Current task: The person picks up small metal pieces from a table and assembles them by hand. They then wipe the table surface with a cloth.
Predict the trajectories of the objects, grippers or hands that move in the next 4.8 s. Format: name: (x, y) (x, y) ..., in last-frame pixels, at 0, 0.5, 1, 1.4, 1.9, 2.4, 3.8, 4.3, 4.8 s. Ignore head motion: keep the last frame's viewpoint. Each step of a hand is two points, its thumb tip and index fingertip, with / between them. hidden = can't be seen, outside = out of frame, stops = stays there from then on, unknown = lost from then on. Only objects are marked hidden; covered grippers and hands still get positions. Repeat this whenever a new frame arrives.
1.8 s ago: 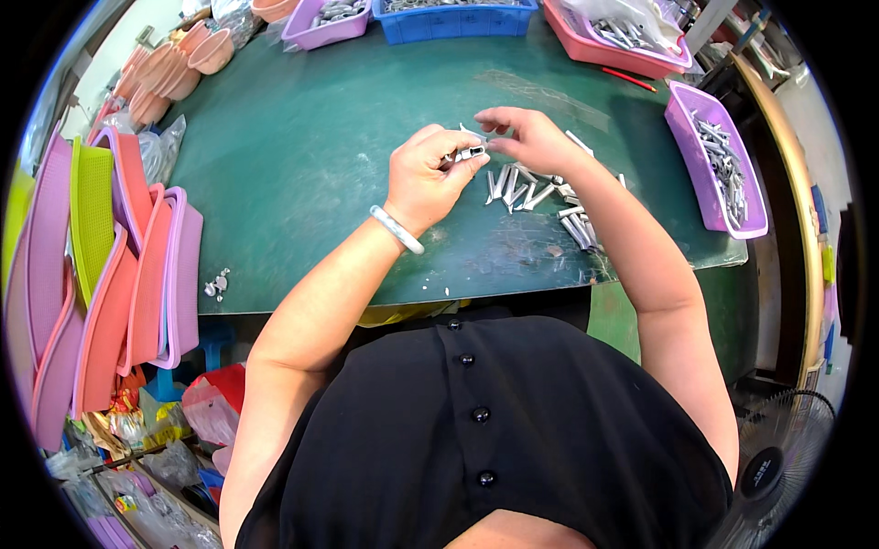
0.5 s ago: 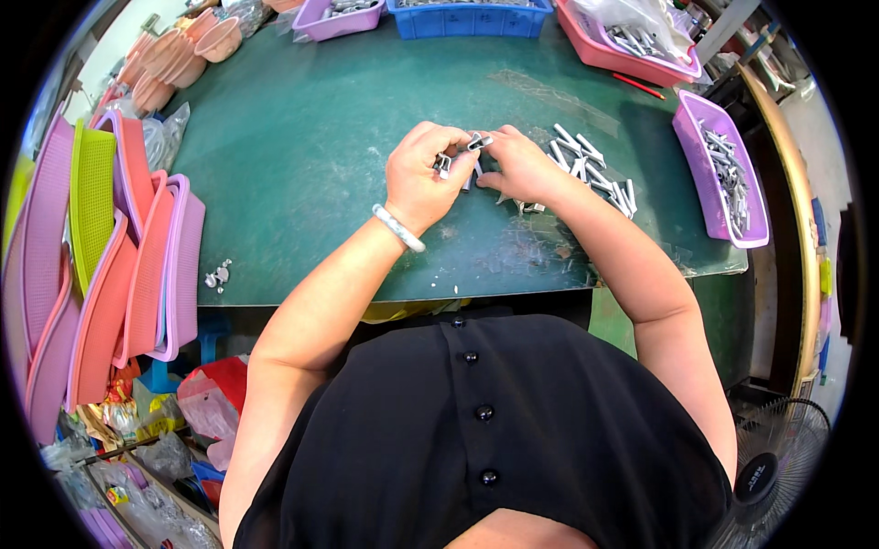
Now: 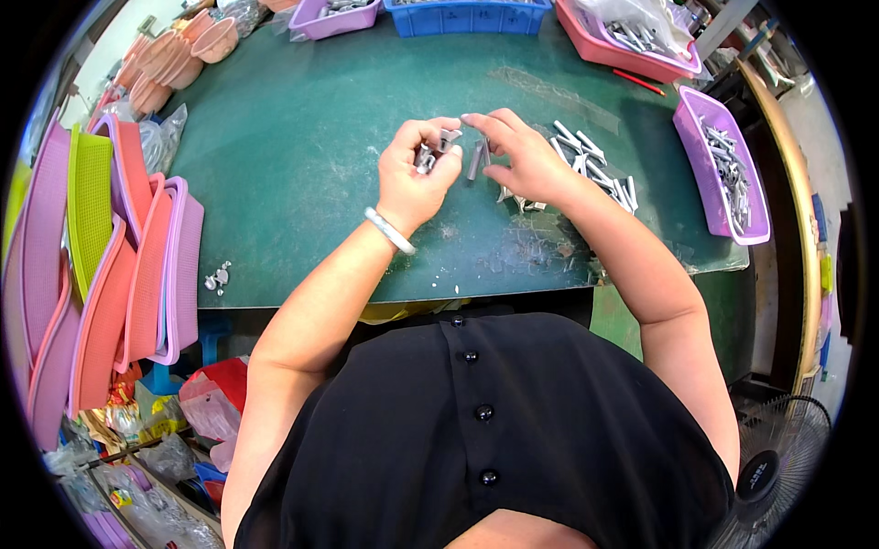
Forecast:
bunch of small grey metal tubes: (433, 155) (455, 166) (460, 166) (449, 163) (473, 172) (479, 179) (463, 204) (294, 305) hidden
left hand: (456, 151)/(444, 141) (481, 167)/(472, 156) (481, 169)/(471, 158) (474, 168)/(464, 153) (501, 183)/(494, 158) (488, 177)/(489, 161) (463, 162)/(487, 189) (286, 289)/(299, 279) (211, 399)/(201, 399)
right hand: (493, 173)/(466, 122) (498, 165)/(484, 114) (514, 203)/(495, 151) (509, 200)/(488, 154) (505, 161)/(495, 130) (511, 172)/(501, 131) (490, 173)/(469, 161) (507, 175)/(487, 151) (550, 174)/(529, 153)

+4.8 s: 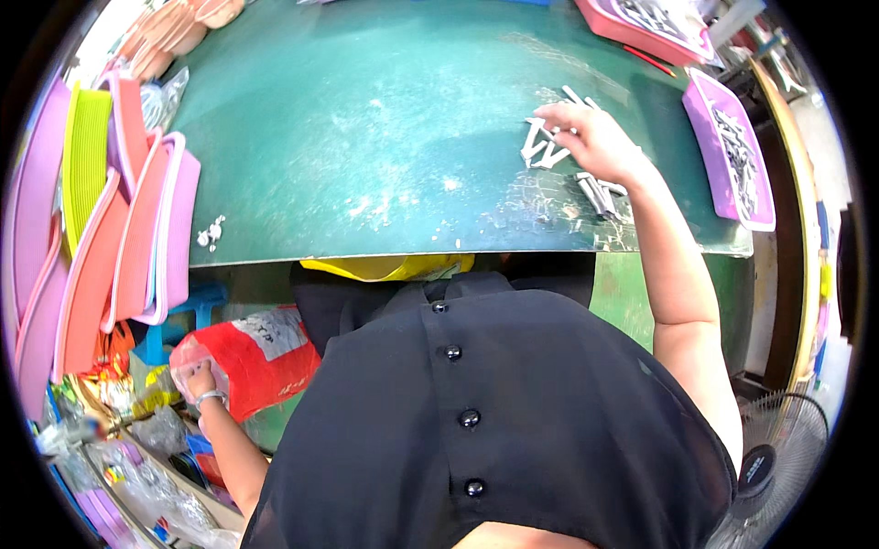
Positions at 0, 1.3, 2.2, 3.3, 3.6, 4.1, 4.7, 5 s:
bunch of small grey metal tubes: hidden (539, 152) (520, 155) (492, 139) (506, 130) (522, 147) (495, 133) (515, 147)
left hand: (202, 363)/(192, 363) (532, 159)/(537, 143) (546, 167)/(543, 149) (521, 144)/(514, 131) (540, 131)/(530, 128) (537, 152)/(542, 137) (514, 142)/(508, 131) (533, 162)/(535, 140)
right hand: (560, 137)/(540, 115) (558, 174)/(541, 141) (563, 160)/(558, 106) (550, 139)/(534, 99) (545, 151)/(528, 103) (551, 154)/(534, 124) (556, 150)/(537, 113) (557, 153)/(543, 101)

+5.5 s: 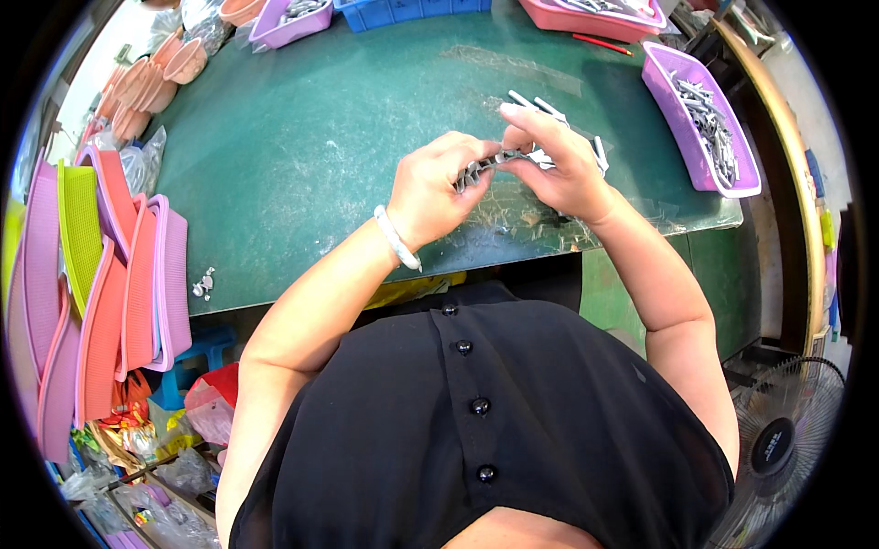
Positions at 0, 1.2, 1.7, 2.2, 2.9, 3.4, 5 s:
bunch of small grey metal tubes: (472, 172) (445, 161) (463, 146) (456, 171) (448, 194) (440, 196) hidden
left hand: (486, 173)/(495, 151) (447, 136)/(454, 139) (481, 160)/(473, 145) (475, 181)/(478, 161) (459, 164)/(474, 171) (432, 162)/(468, 167) (199, 371)/(194, 368)
right hand: (509, 166)/(500, 110) (527, 113)/(510, 80) (505, 159)/(453, 114) (506, 178)/(482, 111) (491, 165)/(469, 108) (482, 161)/(456, 125) (592, 150)/(584, 123)

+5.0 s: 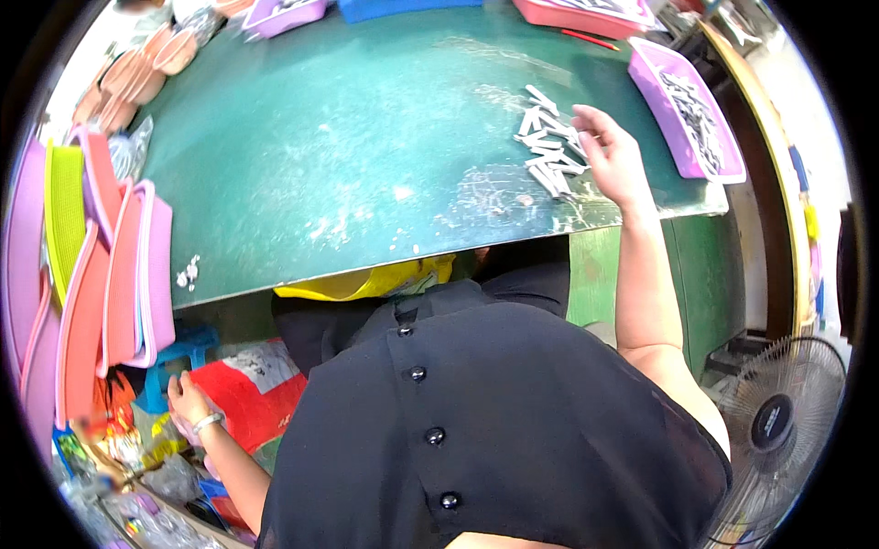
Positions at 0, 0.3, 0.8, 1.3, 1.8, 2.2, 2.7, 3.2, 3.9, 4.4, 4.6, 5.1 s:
bunch of small grey metal tubes: hidden hidden hidden (501, 125) (495, 128) (484, 130) (490, 128) (477, 114) (493, 125) (489, 135) (488, 134) (471, 129)
left hand: (184, 369)/(179, 366) (343, 205)/(343, 189) (509, 122)/(507, 94) (503, 137)/(510, 120) (498, 135)/(508, 117) (502, 134)/(504, 114) (507, 137)/(511, 120) (490, 117)/(489, 104) (505, 133)/(508, 109) (502, 149)/(510, 132) (503, 148)/(509, 131) (507, 131)/(501, 125)
right hand: (584, 136)/(576, 110) (563, 118)/(560, 92) (542, 113)/(529, 73) (529, 132)/(519, 89) (530, 126)/(514, 82) (532, 128)/(519, 77) (555, 130)/(547, 104) (552, 135)/(540, 99) (532, 141)/(512, 80) (536, 141)/(528, 88) (535, 149)/(524, 108) (532, 147)/(516, 112)

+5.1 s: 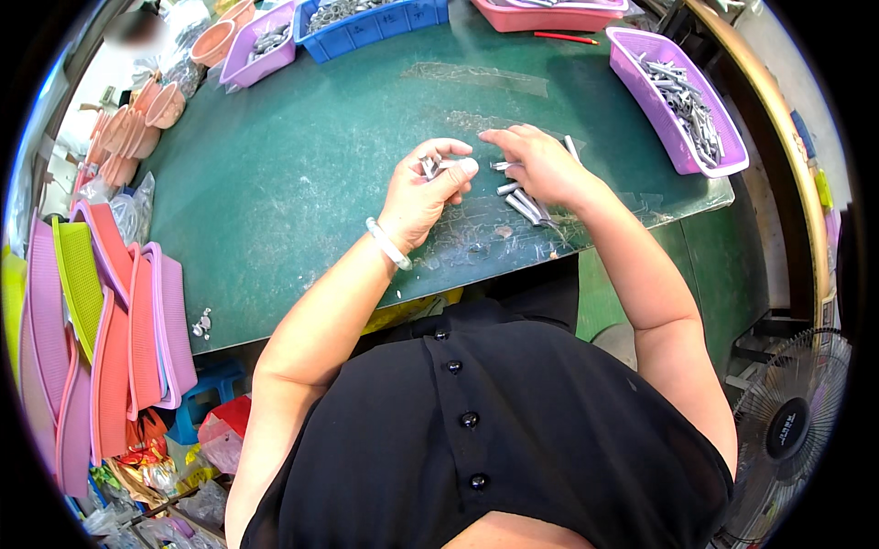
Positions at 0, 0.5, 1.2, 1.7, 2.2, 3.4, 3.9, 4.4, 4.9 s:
bunch of small grey metal tubes: (437, 167) (462, 171) (446, 192) (416, 203) (421, 202) (494, 169) (513, 172) (481, 182) (461, 178)
grey metal tube with bent tip: (503, 166) (493, 157) (507, 134) hidden hidden hidden hidden hidden hidden
left hand: (473, 165)/(468, 157) (499, 183)/(487, 165) (452, 157)/(459, 175) (420, 176)/(422, 169) (399, 156)/(430, 160) (514, 179)/(509, 155) (530, 175)/(533, 145) (508, 188)/(514, 171) (491, 181)/(490, 158)
right hand: (510, 170)/(488, 136) (505, 162)/(494, 108) (510, 128)/(501, 104) outside (559, 105)/(548, 84) (572, 172)/(567, 128) (565, 170)/(565, 114) (558, 183)/(550, 150) (557, 173)/(548, 132)

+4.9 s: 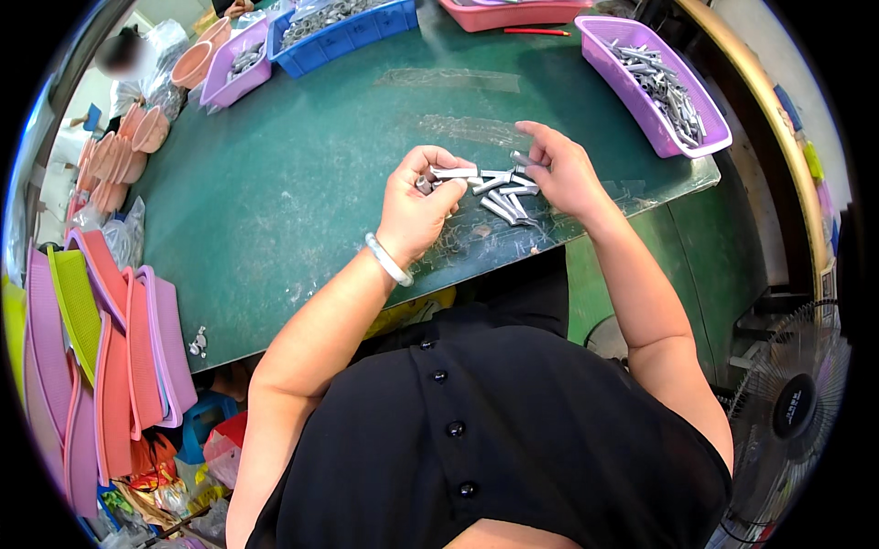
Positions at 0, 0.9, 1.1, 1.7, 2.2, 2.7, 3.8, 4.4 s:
bunch of small grey metal tubes: (434, 181) (403, 208) (377, 227) (316, 275) (291, 274) (260, 302) hidden hidden
small grey metal tube: (522, 159) (445, 184) (418, 205) (335, 258) (298, 242) (241, 268) hidden hidden
left hand: (464, 182)/(461, 159) (434, 201)/(438, 188) (412, 222)/(410, 196) (340, 260)/(332, 245) (280, 250)/(291, 254) (236, 280)/(244, 288) (230, 448)/(233, 445) (306, 309)/(300, 296)
right hand: (533, 169)/(521, 128) (463, 204)/(460, 128) (433, 217)/(415, 155) (356, 251)/(294, 218) (327, 253)/(286, 201) (320, 263)/(288, 235) (502, 137)/(489, 110) (546, 193)/(532, 155)

